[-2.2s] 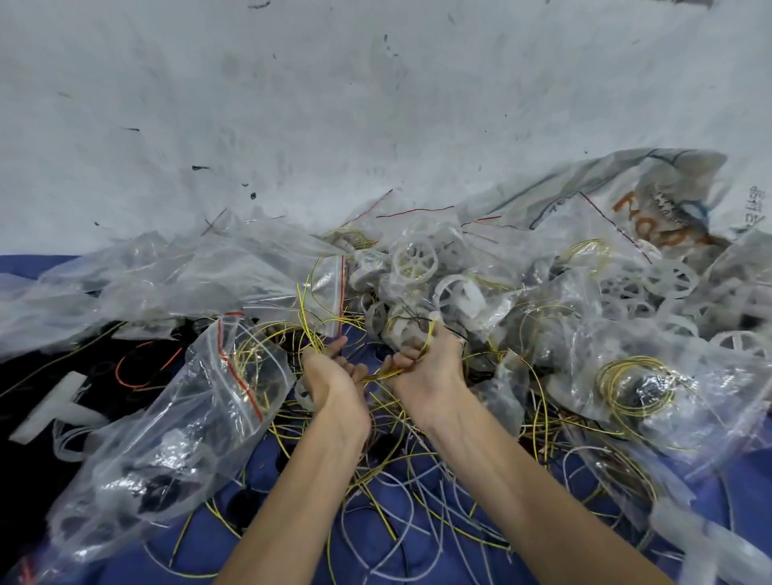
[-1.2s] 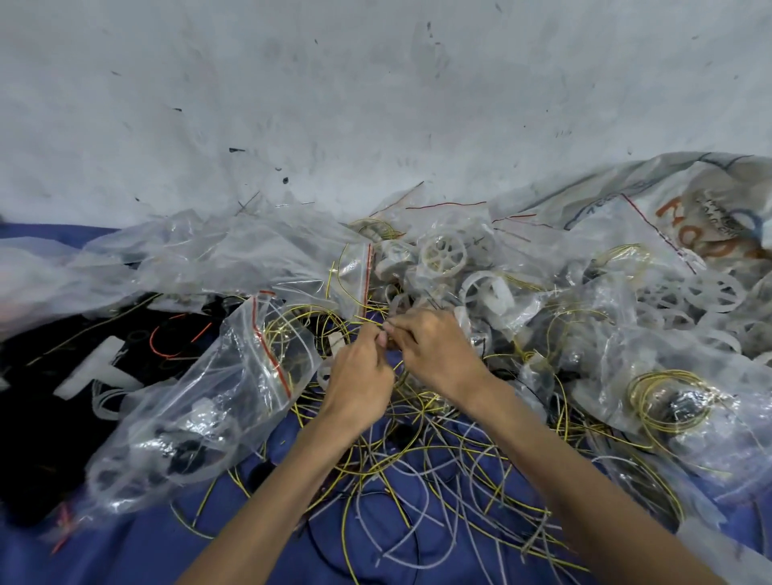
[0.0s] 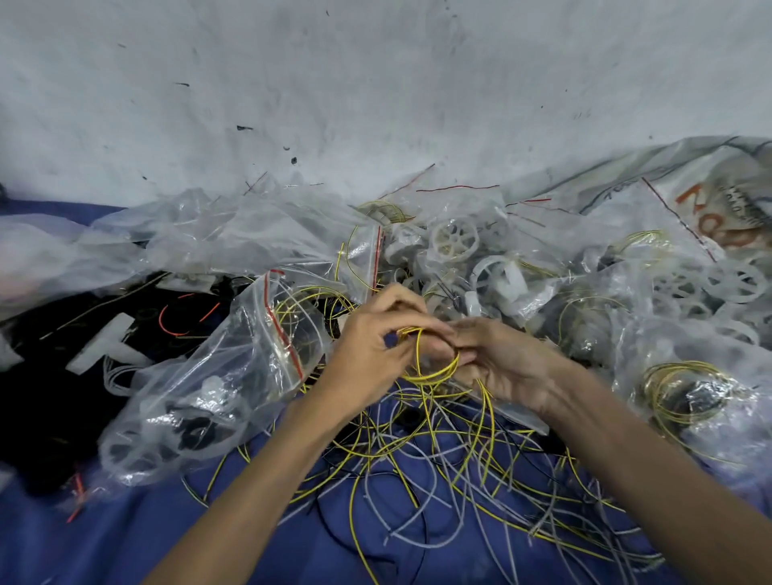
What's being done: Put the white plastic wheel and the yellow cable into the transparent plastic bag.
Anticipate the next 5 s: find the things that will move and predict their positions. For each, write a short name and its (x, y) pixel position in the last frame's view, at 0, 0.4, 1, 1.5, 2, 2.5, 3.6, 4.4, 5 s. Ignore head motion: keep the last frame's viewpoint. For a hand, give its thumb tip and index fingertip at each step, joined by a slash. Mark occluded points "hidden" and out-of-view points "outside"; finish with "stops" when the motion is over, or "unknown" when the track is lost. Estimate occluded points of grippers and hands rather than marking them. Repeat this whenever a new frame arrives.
yellow cable: (425, 359) (423, 326) (408, 323) (474, 291) (335, 259) (232, 379) (227, 359) (248, 361) (260, 376)
large clear zip bag with white wheels: (215, 392) (215, 392) (215, 392) (215, 392) (227, 380) (219, 383) (228, 349) (258, 303) (253, 390)
left hand: (446, 340)/(451, 306) (403, 283)/(423, 306) (377, 284)/(403, 308) (442, 298)/(426, 277) (252, 276)/(256, 297) (291, 268)/(299, 278) (187, 220)/(230, 206) (246, 242)/(244, 264) (292, 307)/(307, 298)
right hand: (432, 333)/(431, 343) (444, 323)/(425, 342) (435, 335)/(418, 315) (480, 291)/(480, 303) (321, 271)/(311, 287) (266, 350)/(276, 366) (223, 287)/(267, 289) (349, 230)/(332, 228) (362, 289)/(342, 301)

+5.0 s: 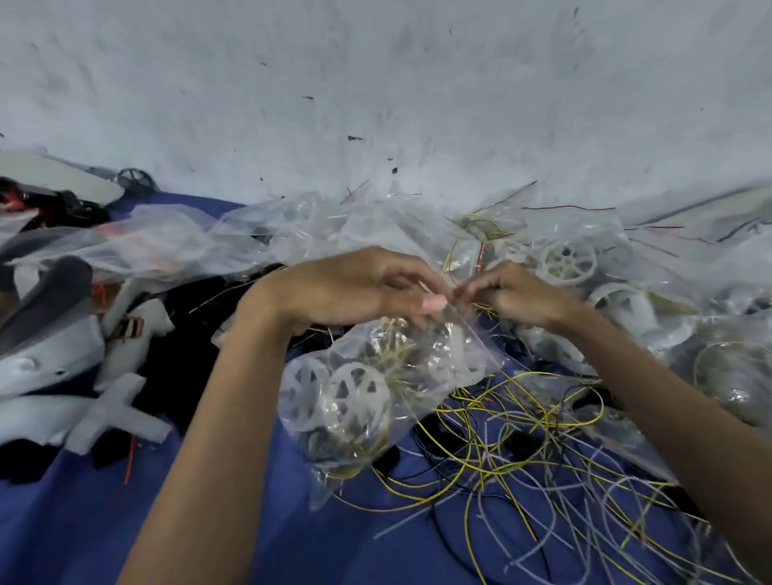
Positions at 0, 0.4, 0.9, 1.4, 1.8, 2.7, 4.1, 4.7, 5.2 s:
yellow cable: (386, 374) (385, 374) (361, 452) (368, 437) (366, 452) (356, 459) (468, 376) (521, 398) (514, 385)
large clear zip bag with white wheels: (374, 386) (371, 386) (360, 394) (356, 400) (362, 395) (367, 399) (467, 323) (487, 330) (483, 324)
small clear zip bag: (673, 438) (673, 438) (673, 438) (591, 411) (622, 409) (495, 245) (461, 336) (483, 325) (486, 329)
left hand: (451, 312)/(455, 305) (389, 305)/(383, 310) (378, 314)/(405, 276) (347, 341)/(377, 327) (383, 327)/(407, 326) (408, 308)/(414, 299) (388, 213)/(387, 228) (421, 238)/(420, 234) (408, 214)/(406, 190)
right hand: (480, 301)/(458, 311) (455, 341)/(449, 345) (467, 403)/(456, 364) (610, 437)/(625, 390) (639, 405)/(684, 404) (488, 252)/(466, 250) (555, 218)/(556, 217) (570, 247)/(562, 260) (567, 238)/(567, 246)

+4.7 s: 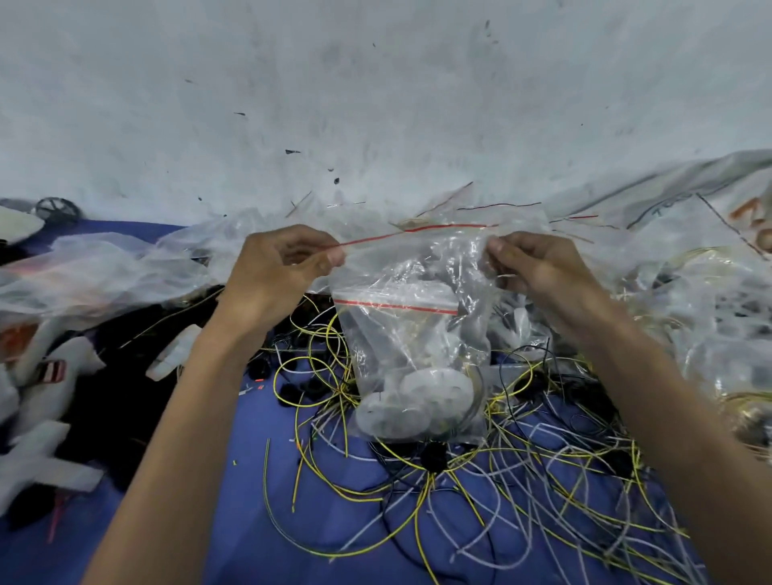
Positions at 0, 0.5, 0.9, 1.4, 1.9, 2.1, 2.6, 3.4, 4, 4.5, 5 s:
yellow cable: (452, 392) (441, 380) (432, 374) (432, 375) (431, 372) (434, 373) (435, 374) (429, 374) (414, 372) (411, 363) (410, 358)
large clear zip bag with white wheels: (413, 332) (401, 327) (407, 335) (405, 340) (410, 345) (418, 355) (416, 353) (402, 356) (389, 359) (384, 354) (392, 350)
small clear zip bag: (398, 328) (387, 333) (393, 336) (393, 338) (409, 342) (428, 348) (433, 344) (412, 340) (393, 341) (381, 328) (385, 313)
left hand: (345, 249)/(342, 245) (329, 227)/(320, 205) (356, 245)/(361, 249) (372, 249)/(375, 252) (397, 242)/(391, 238) (410, 248)/(411, 248) (397, 247)/(397, 247) (362, 255)/(371, 254) (355, 258)/(350, 261) (341, 259)/(334, 259) (337, 275)/(324, 277)
right hand: (484, 245)/(479, 258) (475, 238)/(474, 246) (474, 241)/(467, 239) (445, 250)/(440, 249) (422, 247)/(416, 249) (413, 254)/(406, 258) (407, 243)/(397, 239) (421, 251)/(394, 237) (372, 269)/(381, 266) (433, 267)/(433, 266) (458, 265)/(459, 264)

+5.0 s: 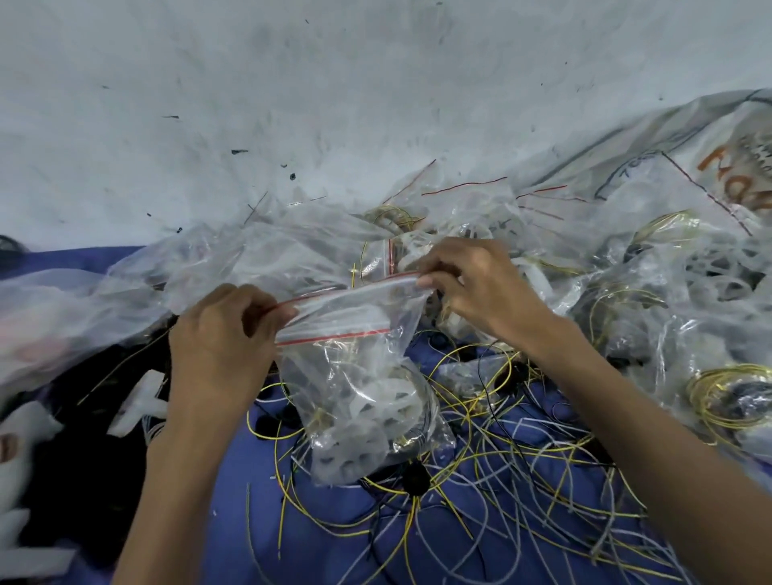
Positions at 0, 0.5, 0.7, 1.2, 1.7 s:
yellow cable: (380, 386) (385, 395) (384, 398) (385, 408) (383, 412)
small clear zip bag: (340, 356) (362, 358) (361, 360) (357, 367) (351, 372)
left hand: (289, 308)/(276, 313) (311, 307)/(318, 301) (324, 306)/(328, 301) (326, 305)/(329, 305) (315, 297)/(313, 306)
right hand: (419, 278)/(420, 276) (372, 278)/(371, 262) (371, 268)/(372, 273) (336, 296)/(343, 294) (391, 306)/(407, 305)

